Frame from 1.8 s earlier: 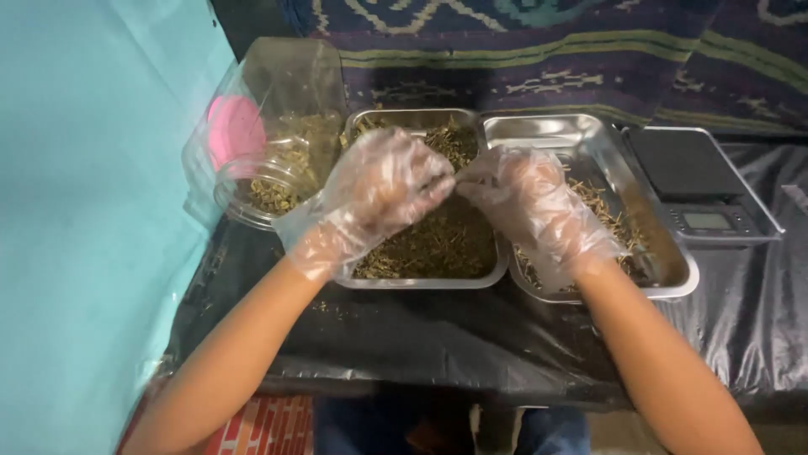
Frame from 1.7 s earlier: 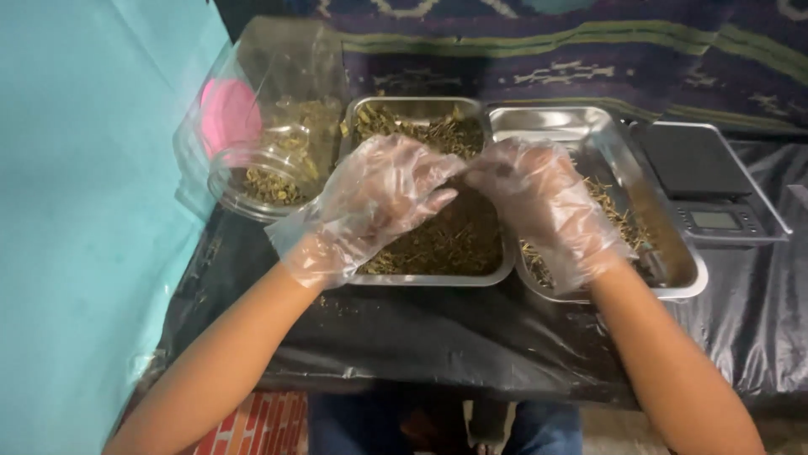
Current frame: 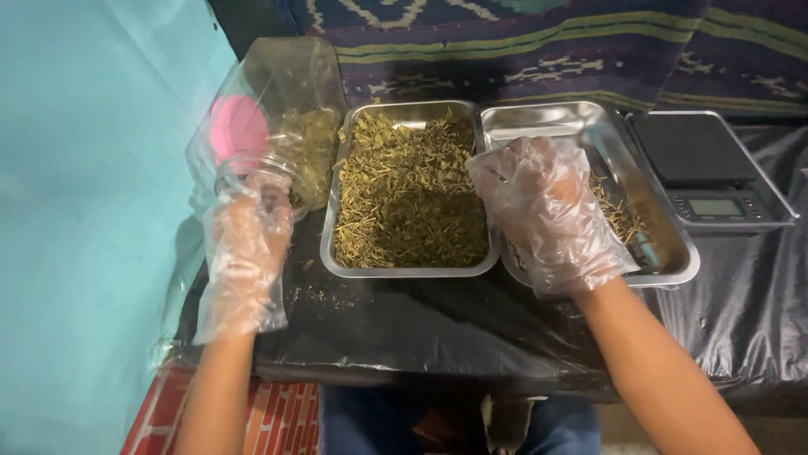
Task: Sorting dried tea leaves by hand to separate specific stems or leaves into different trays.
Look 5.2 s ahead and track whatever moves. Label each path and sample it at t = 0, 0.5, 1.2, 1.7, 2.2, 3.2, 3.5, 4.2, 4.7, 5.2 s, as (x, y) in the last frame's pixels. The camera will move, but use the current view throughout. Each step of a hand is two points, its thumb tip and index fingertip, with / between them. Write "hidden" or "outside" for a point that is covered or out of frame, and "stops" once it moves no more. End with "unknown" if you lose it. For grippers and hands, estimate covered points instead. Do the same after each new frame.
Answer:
left hand: (286, 207)/(267, 206) (392, 191)/(392, 187) (401, 191)/(401, 188) (454, 194)/(456, 185) (391, 216)/(390, 206) (403, 226)/(401, 212) (415, 199)/(421, 192) (444, 185)/(446, 178) (361, 170)/(365, 131) (393, 157)/(388, 158)
right hand: (518, 165)/(503, 164) (489, 180)/(500, 195) (461, 198)/(463, 179) (448, 195)/(457, 182) (442, 182)/(464, 179) (451, 188)/(464, 182) (459, 176)/(482, 187) (463, 179)/(461, 179) (547, 144)/(569, 157) (422, 219)/(419, 180)

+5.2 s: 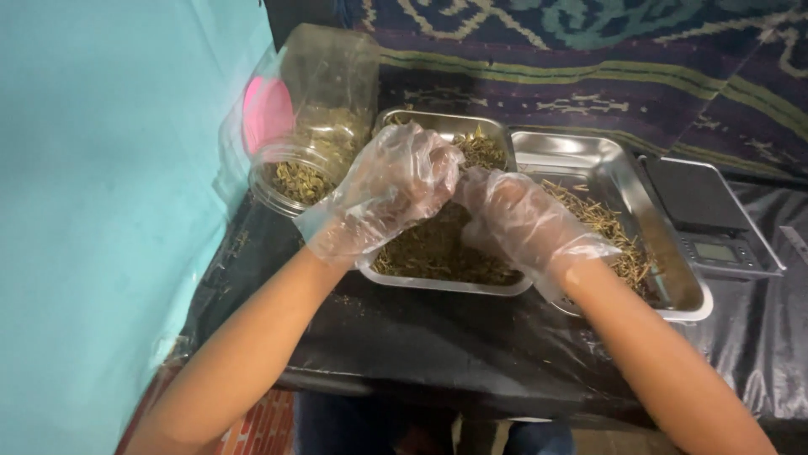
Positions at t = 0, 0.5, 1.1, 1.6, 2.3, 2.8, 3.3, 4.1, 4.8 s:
left hand: (442, 164)/(436, 165) (453, 174)/(443, 174) (458, 177)/(445, 176) (462, 183)/(447, 181) (468, 192)/(452, 188) (472, 196)/(453, 192) (469, 202)/(447, 197) (461, 190)/(436, 194) (459, 198)/(435, 192)
right hand: (465, 231)/(462, 191) (487, 178)/(495, 170) (468, 223)/(467, 213) (480, 201)/(476, 196) (476, 208)/(475, 192) (480, 210)/(477, 204) (490, 194)/(490, 199) (469, 209)/(464, 202) (469, 200)/(472, 197)

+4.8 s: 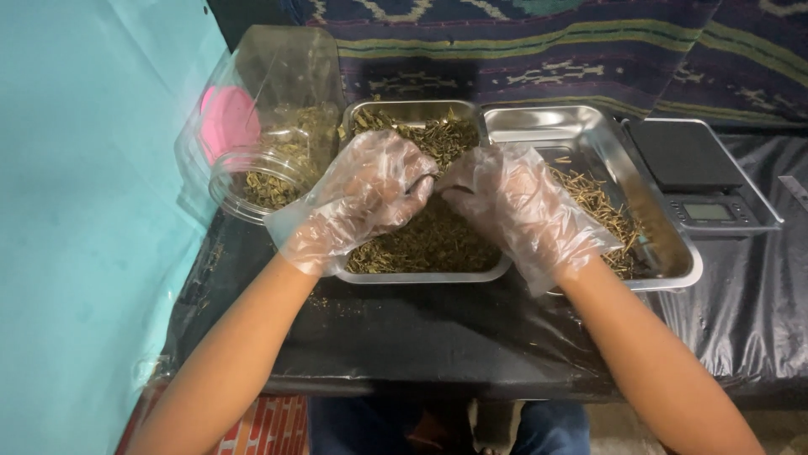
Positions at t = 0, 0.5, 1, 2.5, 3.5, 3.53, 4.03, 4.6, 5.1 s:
left hand: (431, 187)/(406, 184) (407, 177)/(408, 193) (371, 126)/(376, 139) (441, 194)/(426, 193) (363, 128)/(347, 147) (364, 128)/(348, 147) (373, 122)/(358, 131) (380, 126)/(382, 142) (412, 164)/(415, 182)
right hand: (442, 188)/(446, 184) (457, 171)/(461, 165) (508, 166)/(501, 171) (477, 184)/(477, 185) (431, 179)/(421, 168) (433, 176)/(424, 166) (430, 205)/(430, 199) (429, 219)/(433, 211) (455, 188)/(455, 173)

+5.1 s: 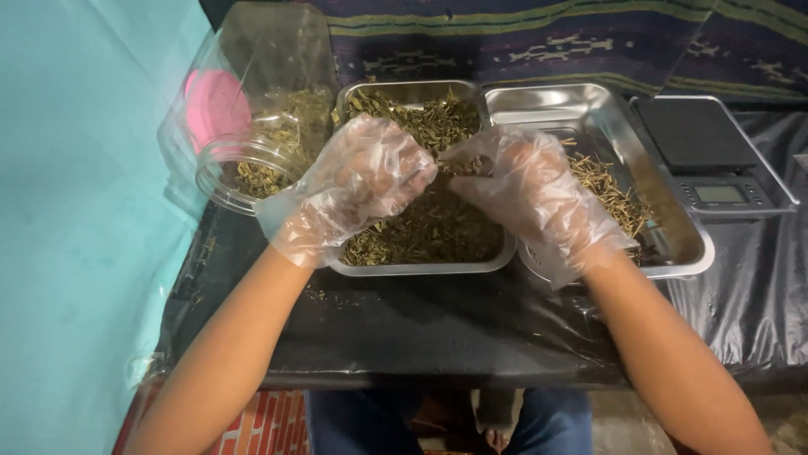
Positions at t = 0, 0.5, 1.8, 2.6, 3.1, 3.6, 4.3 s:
small dried tea sprig: hidden hidden hidden (458, 189) (449, 175) hidden hidden
left hand: (410, 152)/(413, 172) (355, 107)/(346, 106) (374, 99)/(389, 86) (457, 221)/(428, 191) (433, 190)/(415, 180) (273, 209)/(265, 212) (430, 158)/(429, 130)
right hand: (455, 176)/(455, 161) (474, 169)/(471, 163) (468, 210)/(475, 202) (495, 183)/(500, 177) (463, 185)/(465, 176) (453, 179)/(466, 170) (457, 193)/(459, 166)

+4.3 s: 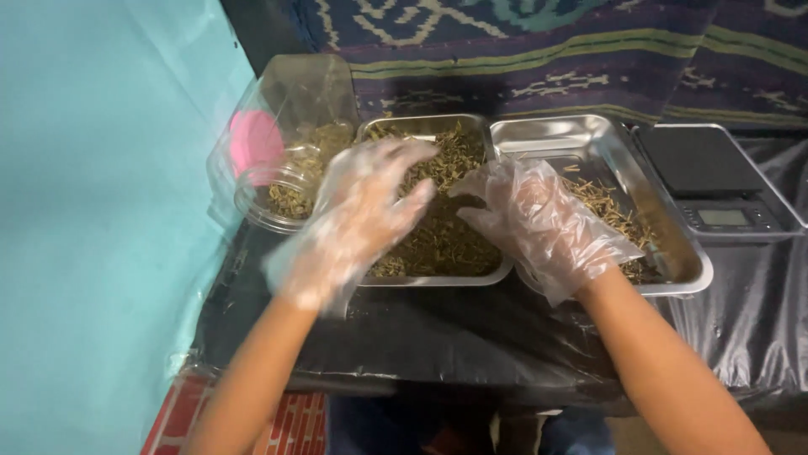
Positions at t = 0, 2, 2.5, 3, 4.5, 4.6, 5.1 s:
left hand: (429, 183)/(429, 159) (431, 199)/(427, 173) (424, 191)/(418, 173) (425, 180)/(417, 169) (425, 181)/(402, 191) (418, 182)/(404, 185) (416, 178)/(398, 200)
right hand: (460, 216)/(462, 191) (444, 210)/(439, 202) (477, 185)/(474, 185) (427, 228)/(441, 215) (426, 224)/(426, 214) (424, 220)/(419, 220) (424, 248)/(430, 236)

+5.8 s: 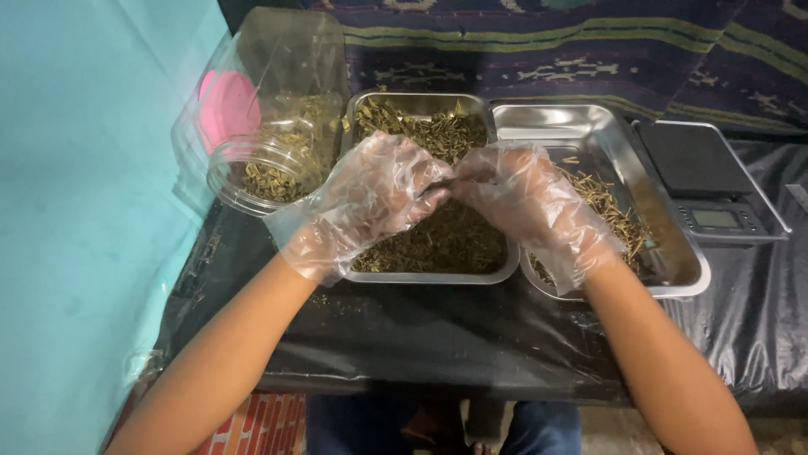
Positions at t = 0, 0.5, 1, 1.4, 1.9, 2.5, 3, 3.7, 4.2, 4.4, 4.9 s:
left hand: (443, 190)/(428, 175) (433, 179)/(438, 166) (443, 189)/(434, 177) (448, 193)/(437, 174) (439, 180)/(432, 176) (289, 211)/(276, 216) (392, 172)/(409, 182) (416, 159)/(412, 162) (408, 144)/(403, 146) (388, 183)/(405, 158) (428, 179)/(410, 176)
right hand: (451, 185)/(457, 186) (465, 178)/(465, 183) (457, 166)/(459, 164) (443, 177)/(448, 163) (444, 176)/(443, 161) (455, 156)/(456, 156) (460, 147)/(462, 142) (458, 164)/(462, 165) (564, 176)/(586, 164) (524, 179)/(520, 174) (413, 184)/(408, 175)

